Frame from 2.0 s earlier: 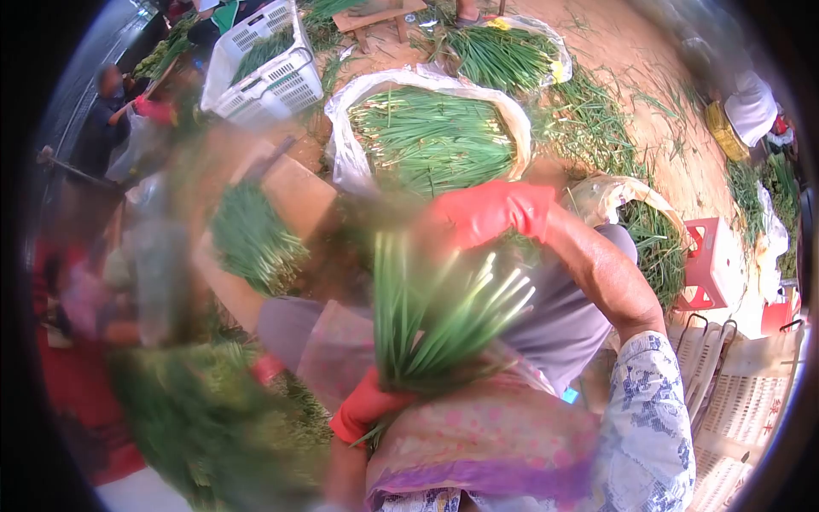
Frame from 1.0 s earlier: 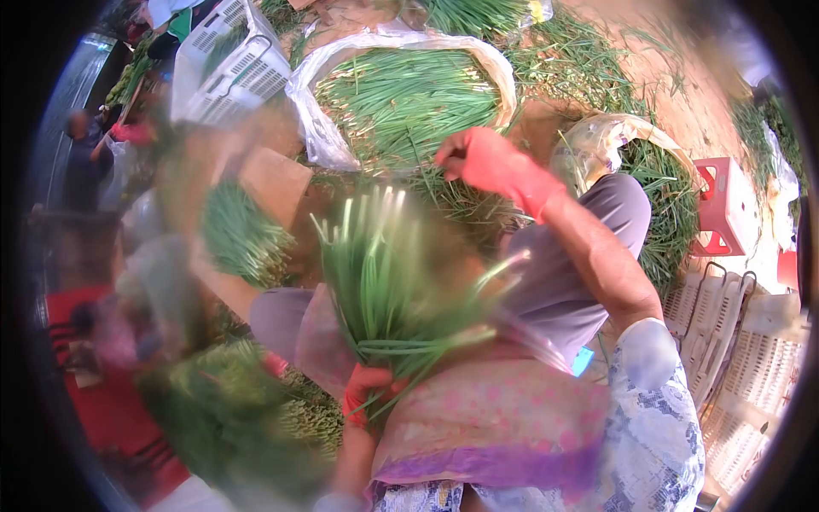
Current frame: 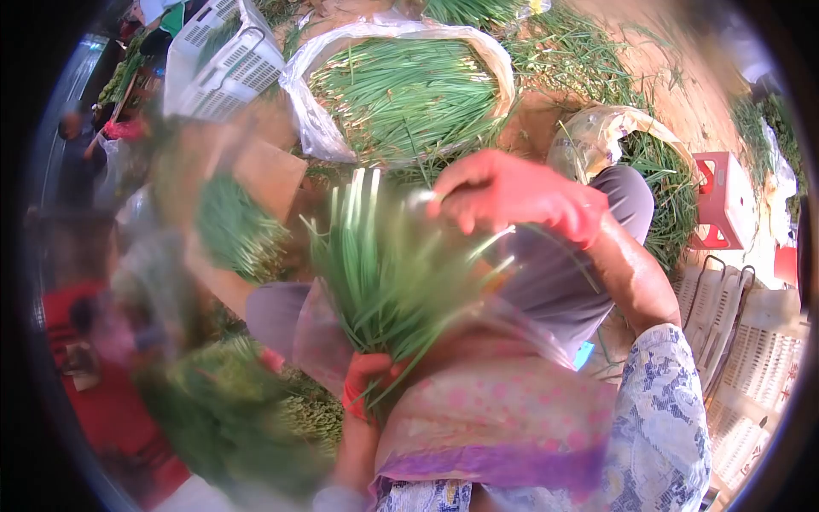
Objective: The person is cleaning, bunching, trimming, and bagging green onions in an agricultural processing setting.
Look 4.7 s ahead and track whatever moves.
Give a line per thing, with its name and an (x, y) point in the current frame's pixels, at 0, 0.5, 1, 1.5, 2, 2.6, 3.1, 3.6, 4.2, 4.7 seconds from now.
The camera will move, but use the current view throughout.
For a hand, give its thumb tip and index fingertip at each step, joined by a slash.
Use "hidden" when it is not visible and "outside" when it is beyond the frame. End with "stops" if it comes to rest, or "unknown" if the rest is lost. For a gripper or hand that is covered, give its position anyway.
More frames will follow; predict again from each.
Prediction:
bunch of green onions: (386, 284) (389, 283) (385, 282) (377, 280) (371, 284) (371, 283) (359, 283) (360, 294) (347, 287) (362, 290)
left hand: (389, 366)/(398, 309) (394, 365)/(404, 314) (399, 362)/(414, 309) (383, 347)/(389, 322) (398, 356)/(404, 317) (392, 346)/(402, 316) (393, 350)/(396, 317) (376, 364)/(383, 333) (381, 343)/(388, 311) (380, 361)/(389, 332)
right hand: (452, 208)/(436, 211) (448, 185)/(447, 181) (436, 257)/(419, 254) (493, 166)/(485, 137) (447, 283)/(436, 277) (487, 211)/(482, 200) (423, 298)/(420, 288) (509, 130)/(511, 127) (443, 264)/(428, 240) (407, 207)/(395, 205)

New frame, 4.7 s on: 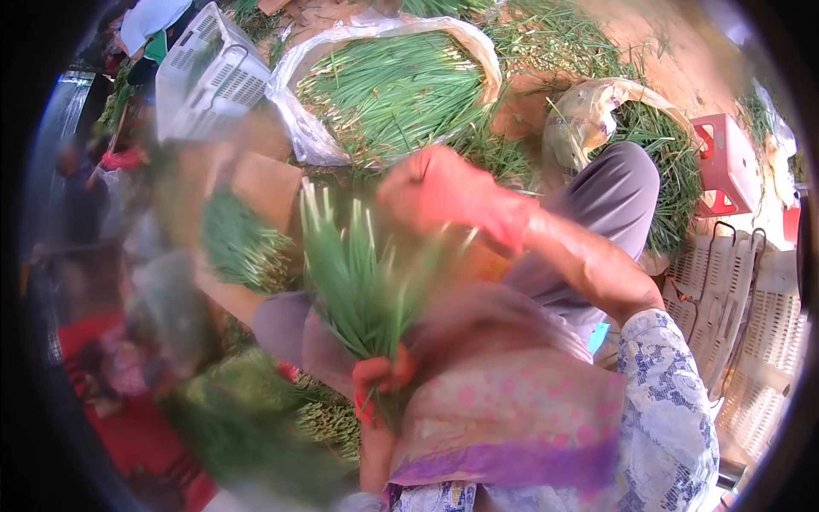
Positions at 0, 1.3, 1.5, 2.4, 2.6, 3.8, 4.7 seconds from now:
bunch of green onions: (362, 288) (424, 239) (421, 233) (418, 168) (432, 126) (327, 187) (298, 217)
left hand: (386, 358)/(393, 328) (437, 326)/(417, 293) (435, 318)/(402, 281) (329, 302)/(313, 248) (270, 313)/(244, 277) (397, 225)/(390, 205) (390, 272)/(372, 229)
right hand: (396, 200)/(385, 198) (462, 278)/(405, 233) (421, 253)/(394, 215) (427, 87)/(413, 91) (459, 49)/(455, 48) (406, 300)/(398, 231) (394, 301)/(379, 221)

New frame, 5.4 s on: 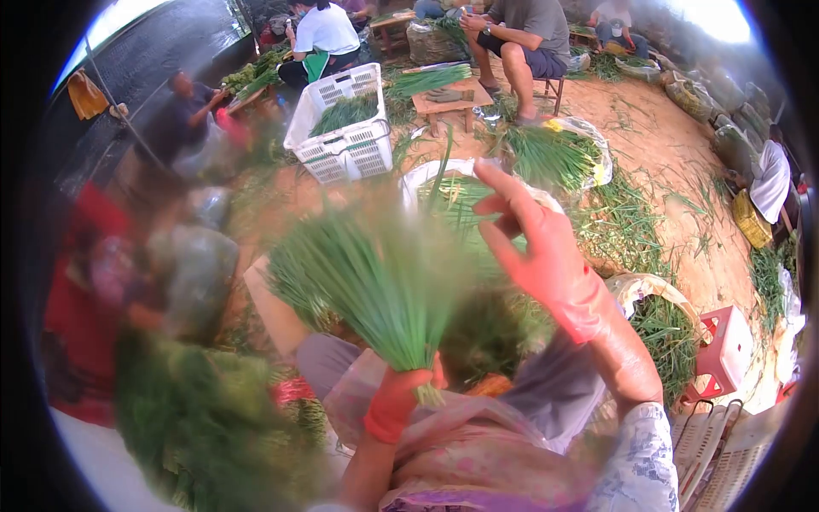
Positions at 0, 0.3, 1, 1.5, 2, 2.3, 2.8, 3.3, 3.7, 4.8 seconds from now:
bunch of green onions: (390, 297) (403, 299) (407, 284) (413, 288) (405, 280) (402, 288) (406, 289) (394, 306) (396, 300) (430, 288)
left hand: (429, 377)/(436, 358) (436, 375)/(442, 360) (437, 354)/(431, 346) (437, 355)/(428, 346) (439, 353)/(433, 345) (434, 355)/(430, 347) (442, 359)/(435, 352) (424, 369)/(429, 363) (427, 369)/(432, 349) (456, 375)/(460, 351)
right hand: (492, 228)/(481, 174) (500, 240)/(468, 208) (444, 274)/(429, 265) (393, 280)/(388, 275) (416, 217)/(409, 221) (470, 321)/(460, 307) (416, 299)/(420, 293) (476, 279)/(476, 267) (439, 375)/(449, 319) (425, 337)/(416, 317)

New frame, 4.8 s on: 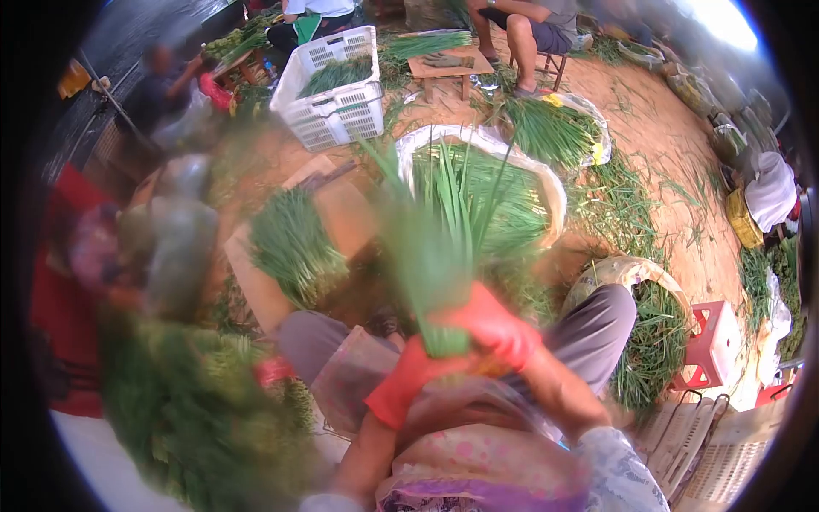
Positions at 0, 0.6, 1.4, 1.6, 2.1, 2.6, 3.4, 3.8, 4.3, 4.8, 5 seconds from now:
bunch of green onions: (435, 262) (413, 290) (419, 293) (422, 288) (422, 292) (420, 242) (327, 159) (272, 275) (266, 279) (250, 280) (261, 280)
left hand: (461, 359)/(464, 332) (446, 358)/(454, 331) (447, 368)/(454, 336) (447, 369)/(455, 336) (449, 369)/(456, 338) (442, 313)/(437, 287) (360, 196)/(339, 184) (318, 285)/(297, 256) (301, 287)/(298, 273) (290, 307)/(288, 266) (321, 316)/(305, 278)
right hand: (431, 319)/(419, 295) (445, 331)/(431, 304) (430, 204)/(424, 199) (455, 185)/(443, 163) (445, 194)/(440, 190) (412, 285)/(419, 236) (318, 190)/(324, 182) (308, 315)/(310, 280) (308, 333)/(310, 316) (303, 330)/(302, 328) (301, 344)/(303, 344)

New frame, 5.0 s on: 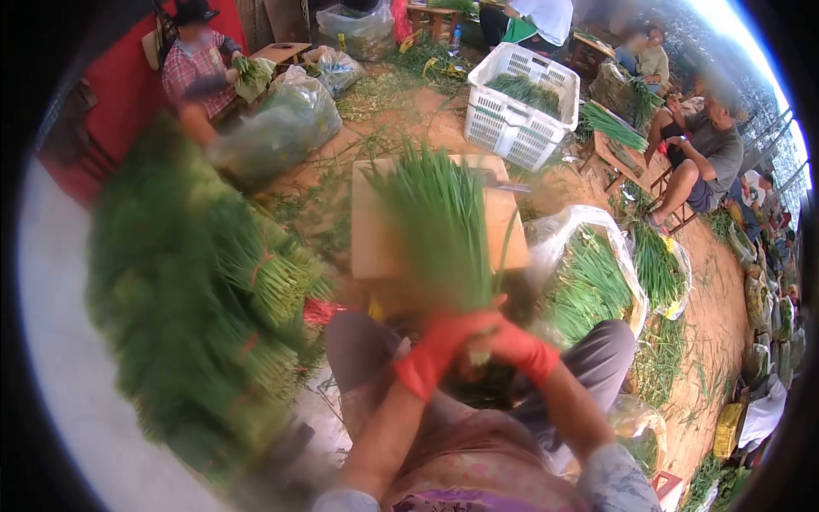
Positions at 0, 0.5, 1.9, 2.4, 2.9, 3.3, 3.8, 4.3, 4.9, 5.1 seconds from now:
bunch of green onions: (448, 250) (522, 280) (505, 273) (518, 281) (516, 290) (523, 288) (523, 293) (528, 276) (451, 193) (449, 206)
left hand: (488, 326)/(485, 278) (540, 367)/(544, 346) (514, 361)/(515, 332) (518, 366)/(514, 358) (518, 373)/(512, 366) (516, 372)/(513, 358) (513, 377)/(511, 360) (558, 344)/(556, 304) (463, 200)/(436, 195) (460, 217)/(414, 207)
right hand: (467, 345)/(453, 340) (594, 302)/(582, 278) (586, 363)/(573, 353) (596, 242)/(591, 208) (581, 214)/(588, 210) (588, 321)/(584, 293) (521, 313)/(522, 316) (573, 362)/(573, 321) (449, 256)/(458, 252) (444, 262)/(453, 261)

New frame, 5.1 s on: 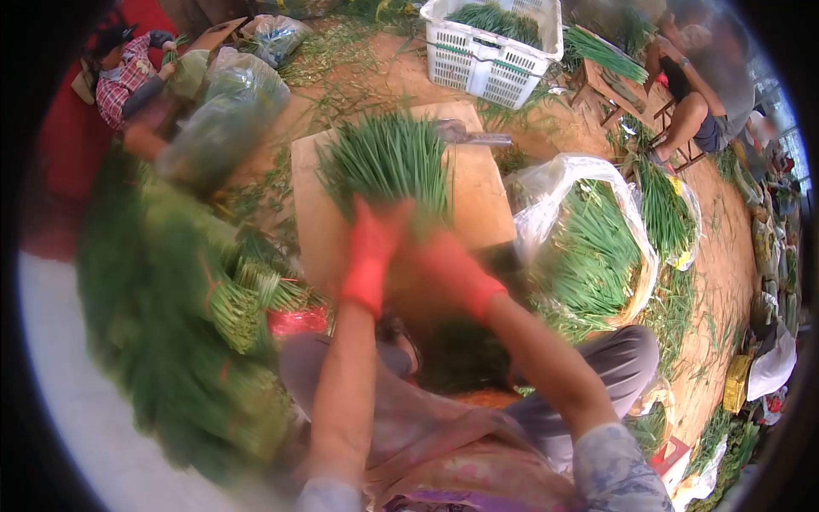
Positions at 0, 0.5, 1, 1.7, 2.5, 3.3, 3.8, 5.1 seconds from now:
left hand: (412, 203)/(357, 194) (433, 209)/(372, 177) (437, 211)/(371, 177) (440, 220)/(383, 173) (439, 223)/(386, 176) (421, 200)/(349, 187) (404, 217)/(360, 206) (405, 212)/(360, 191)
right hand: (403, 257)/(418, 249) (423, 259)/(441, 258) (447, 232)/(451, 230) (434, 171)/(419, 163) (427, 149)/(431, 149) (443, 203)/(442, 205) (408, 231)/(427, 219) (421, 244)/(432, 228)

